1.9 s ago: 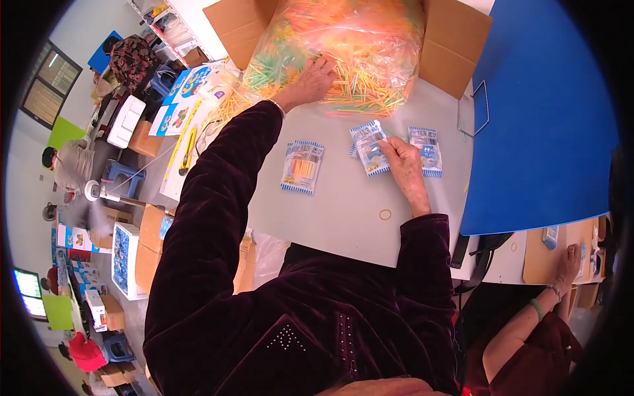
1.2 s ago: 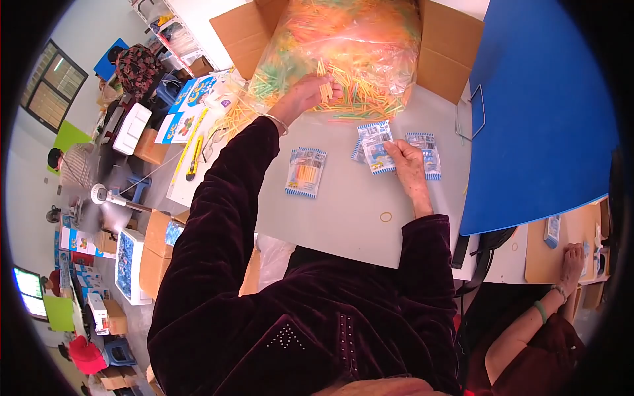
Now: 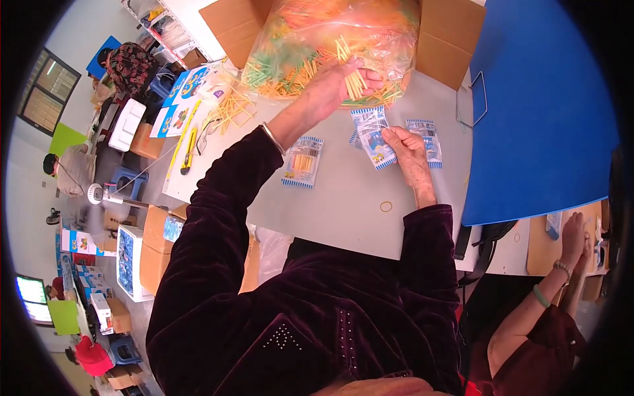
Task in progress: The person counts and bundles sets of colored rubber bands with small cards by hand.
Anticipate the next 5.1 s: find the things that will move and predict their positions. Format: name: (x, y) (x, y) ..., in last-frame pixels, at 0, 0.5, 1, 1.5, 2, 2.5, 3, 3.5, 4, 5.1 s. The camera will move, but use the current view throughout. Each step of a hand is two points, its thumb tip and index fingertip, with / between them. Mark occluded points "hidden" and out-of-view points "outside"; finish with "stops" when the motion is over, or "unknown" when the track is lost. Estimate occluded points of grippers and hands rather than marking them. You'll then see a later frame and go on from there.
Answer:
blue and white striped packet: (374, 138) (374, 142) (378, 143) (375, 140) (374, 140) (375, 136) (381, 127) (378, 126) (373, 126) (379, 124)
bunch of yellow and orange sticks: (350, 69) (352, 76) (354, 79) (352, 80) (355, 87) (365, 109) (381, 129) stops
left hand: (358, 59)/(365, 67) (358, 65)/(368, 72) (359, 67)/(371, 75) (358, 68)/(372, 81) (362, 81)/(376, 92) (367, 94)/(380, 100) (373, 90)/(380, 91) (374, 96)/(376, 82) (377, 77)/(379, 74) (383, 117)/(387, 90)
right hand: (386, 132)/(378, 138) (382, 136)/(381, 148) (382, 135)/(383, 147) (384, 133)/(388, 146) (384, 133)/(388, 142) (386, 130)/(384, 134) (392, 121)/(387, 115) (391, 123)/(386, 118) (388, 124)/(381, 116) (378, 134)/(373, 127)

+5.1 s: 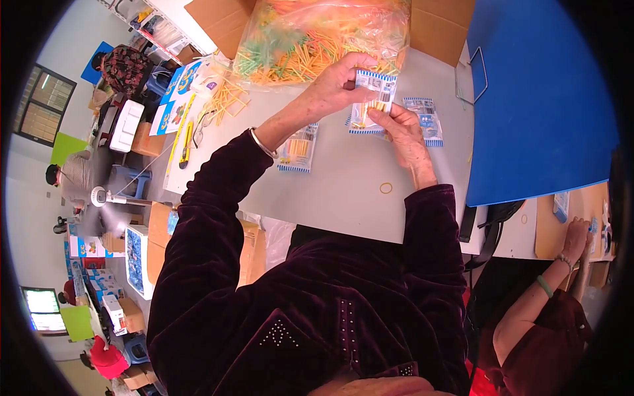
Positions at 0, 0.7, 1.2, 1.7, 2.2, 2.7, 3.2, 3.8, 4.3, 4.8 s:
blue and white striped packet: (372, 102) (365, 105) (388, 95) (380, 100) (368, 109) (359, 117) (298, 146) stops
blue and white striped packet: (350, 117) (350, 117) (350, 117) (350, 117) (350, 117) (350, 117) (350, 117) (367, 122) (350, 116) (349, 110)
bunch of yellow and orange sticks: (373, 108) (367, 111) (389, 99) (379, 106) (369, 116) (359, 122) (300, 145) stops
left hand: (375, 94)/(378, 67) (378, 98)/(383, 79) (332, 85)/(335, 79) (330, 83)/(335, 77) (349, 56)/(352, 44) (355, 101)/(354, 104) (310, 115)/(305, 106) (356, 108)/(353, 101) (358, 109)/(360, 108) (359, 104)/(352, 106)
right hand: (372, 113)/(367, 107) (370, 116)/(364, 111) (389, 104)/(382, 104) (380, 109)/(374, 111) (371, 115)/(366, 124) (365, 123)/(360, 128) (376, 127)/(384, 119) (381, 118)/(391, 99) (368, 117)/(369, 117) (367, 118)/(374, 124)

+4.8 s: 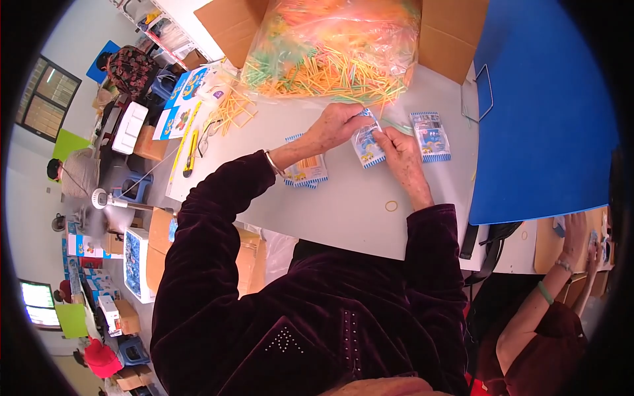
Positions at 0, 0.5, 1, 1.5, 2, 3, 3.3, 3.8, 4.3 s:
blue and white striped packet: (369, 139) (367, 136) (375, 133) (383, 130) (412, 99) (405, 114) (383, 139) (375, 145) (370, 146)
bunch of yellow and green sticks: hidden hidden hidden (333, 50) (378, 92) (349, 70) (352, 67) (346, 71) (349, 78)
left hand: (368, 122)/(361, 123) (339, 80)/(358, 74) (350, 75)/(357, 66) (339, 45)/(342, 50) (382, 85)/(388, 88) (360, 63)/(362, 61) (367, 64)/(369, 61) (361, 69)/(365, 66) (364, 79)/(372, 75)

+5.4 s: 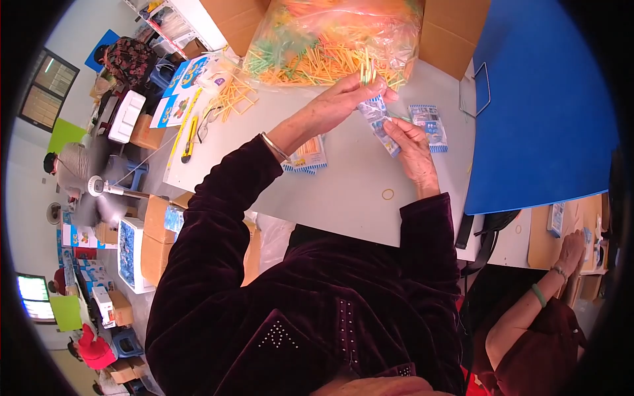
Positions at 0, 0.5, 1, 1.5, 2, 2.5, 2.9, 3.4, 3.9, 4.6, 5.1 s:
blue and white striped packet: (379, 125) (381, 119) (381, 106) (389, 117) (433, 106) (444, 106) (445, 107) (447, 108) (442, 106) (401, 112) (396, 114)
bunch of yellow and green sticks: (368, 77) (378, 94) (381, 111) (389, 121) (432, 111) (443, 109) (444, 109) (446, 110) (441, 108) (402, 116) (396, 117)
left hand: (380, 82)/(389, 88) (379, 114)/(387, 86) (382, 95)/(391, 82) (396, 109)/(402, 92) (373, 100)/(374, 94) (375, 91)/(374, 86) (371, 89)/(374, 81) (397, 121)/(397, 115) (387, 132)/(387, 125) (354, 77)/(359, 73) (355, 80)/(355, 79)
right hand: (387, 125)/(379, 122) (390, 116)/(382, 112) (387, 116)/(378, 110) (383, 125)/(378, 121) (430, 109)/(423, 107) (443, 106)/(436, 103) unknown

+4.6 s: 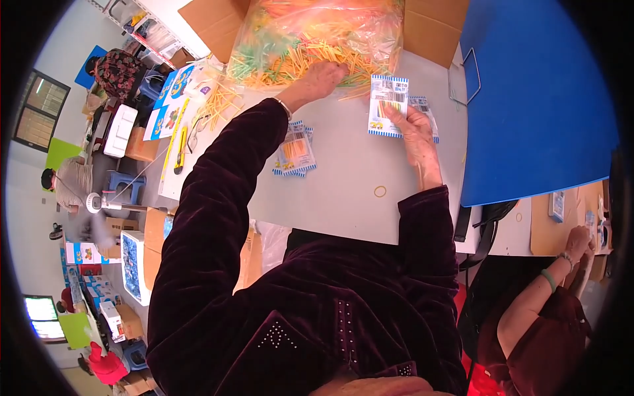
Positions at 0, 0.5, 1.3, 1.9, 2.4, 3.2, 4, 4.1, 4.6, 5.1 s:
blue and white striped packet: (387, 106) (383, 108) (372, 114) (372, 114) (377, 111) (376, 107) (308, 147) stops
blue and white striped packet: (422, 116) (422, 116) (422, 116) (422, 116) (422, 116) (422, 116) (422, 116) (422, 116) (399, 108) (362, 124)
bunch of yellow and green sticks: (388, 110) (383, 112) (371, 119) (371, 119) (377, 115) (376, 113) (309, 146) stops
small bunch of pale sticks: hidden hidden (365, 64) (374, 88) (378, 114) (377, 111) (310, 146) (310, 146) hidden hidden
left hand: (338, 74)/(343, 70) (340, 77)/(339, 76) (371, 72)/(375, 50) (370, 74)/(379, 77) (361, 50)/(362, 40) (376, 101)/(385, 77) (294, 125)/(297, 111) (308, 124)/(311, 110) (384, 94)/(382, 77) (365, 113)/(362, 108)
right hand: (388, 107)/(383, 107) (385, 110)/(379, 108) (378, 114)/(369, 115) (378, 114)/(368, 114) (385, 109)/(375, 107) (382, 112)/(372, 111) (420, 119)/(435, 118) (421, 119)/(434, 120) (409, 104)/(415, 100) (373, 123)/(377, 130)

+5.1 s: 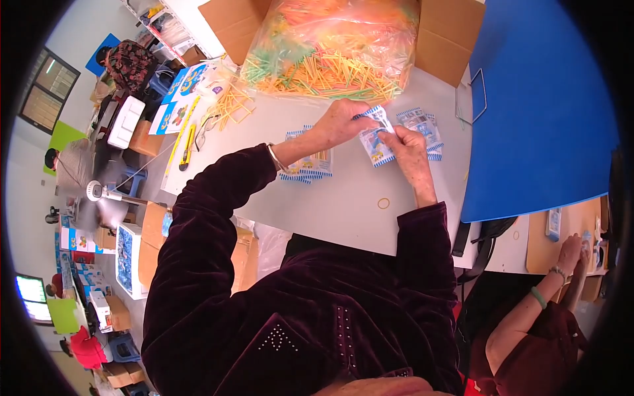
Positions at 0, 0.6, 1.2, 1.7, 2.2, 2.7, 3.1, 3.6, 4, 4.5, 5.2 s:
blue and white striped packet: (377, 136) (377, 131) (376, 132) (376, 131) (380, 129) (403, 110) (404, 81) (399, 94) (394, 102) (416, 99) (385, 132)
bunch of yellow sticks: hidden hidden hidden hidden (325, 47) (343, 53) (378, 126) (382, 138) (381, 141) (374, 125) (373, 76)
left hand: (374, 125)/(372, 121) (346, 93)/(342, 88) (311, 70)/(322, 65) (314, 68)/(320, 63) (334, 53)/(332, 55) (349, 55)/(351, 63) (389, 125)/(389, 134) (392, 147)/(392, 151) (393, 145)/(397, 149) (388, 125)/(390, 130) (383, 66)/(393, 77)
right hand: (382, 136)/(385, 143) (385, 133)/(394, 150) (384, 133)/(390, 148) (384, 133)/(390, 148) (386, 131)/(387, 145) (404, 116)/(395, 116) (408, 86)/(399, 83) (403, 96)/(399, 100) (395, 101)/(390, 106) (420, 102)/(416, 99) (392, 136)/(385, 135)

